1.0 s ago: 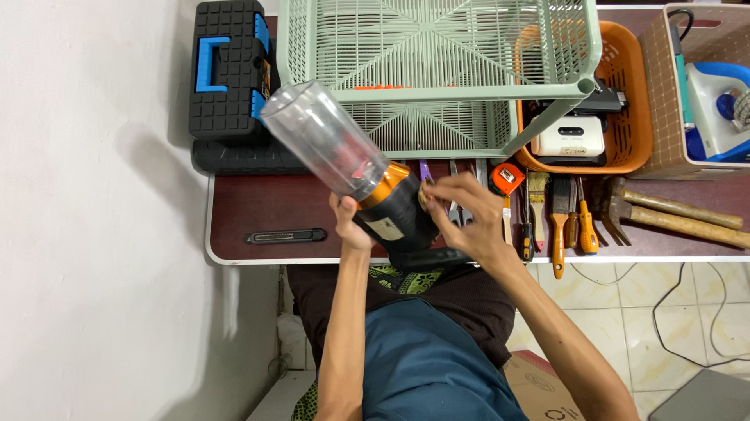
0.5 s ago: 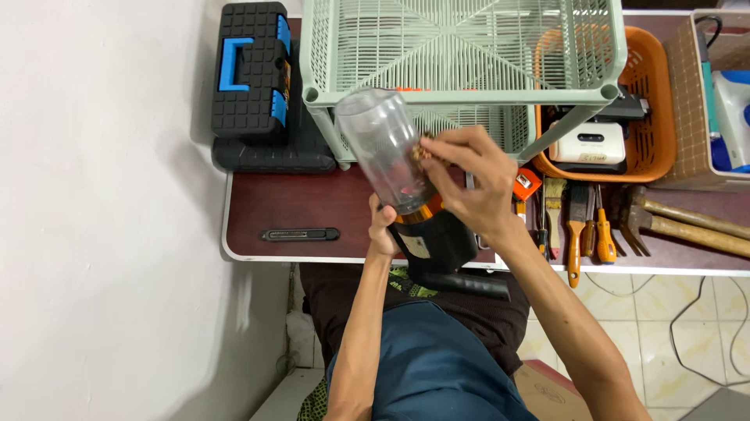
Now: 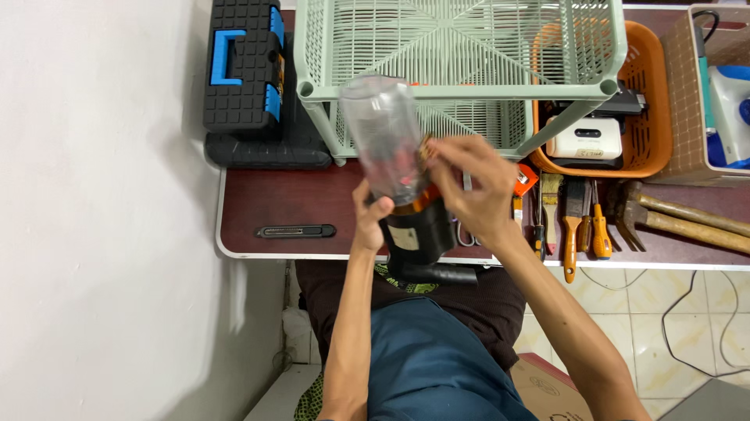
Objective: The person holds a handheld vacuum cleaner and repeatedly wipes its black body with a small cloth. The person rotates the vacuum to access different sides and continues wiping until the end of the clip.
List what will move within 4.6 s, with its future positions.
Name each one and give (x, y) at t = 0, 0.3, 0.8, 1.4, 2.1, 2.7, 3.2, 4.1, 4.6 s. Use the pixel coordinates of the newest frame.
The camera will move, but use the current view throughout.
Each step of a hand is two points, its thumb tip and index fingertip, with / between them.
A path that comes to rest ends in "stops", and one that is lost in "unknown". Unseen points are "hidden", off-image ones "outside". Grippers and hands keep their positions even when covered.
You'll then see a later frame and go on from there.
black and orange handheld vacuum cleaner: (409, 200) (419, 206) (412, 199) (266, 195) (325, 187) (434, 96) (418, 12) (433, 2) outside
small brown patterned cloth: (425, 150) (441, 140) (436, 165) (379, 194) (375, 201) (371, 206) stops
left hand: (389, 204)/(405, 181) (402, 210)/(416, 180) (399, 201)/(403, 171) (218, 220)/(238, 182) (279, 210)/(308, 173) (333, 148)/(222, 58) (325, 16)/outside (411, 39)/outside outside
right hand: (433, 158)/(432, 139) (446, 156)/(444, 136) (438, 177)/(437, 159) (376, 202)/(374, 191) (377, 224)/(374, 189) (458, 184)/(502, 115) (470, 32)/outside (469, 48)/outside outside

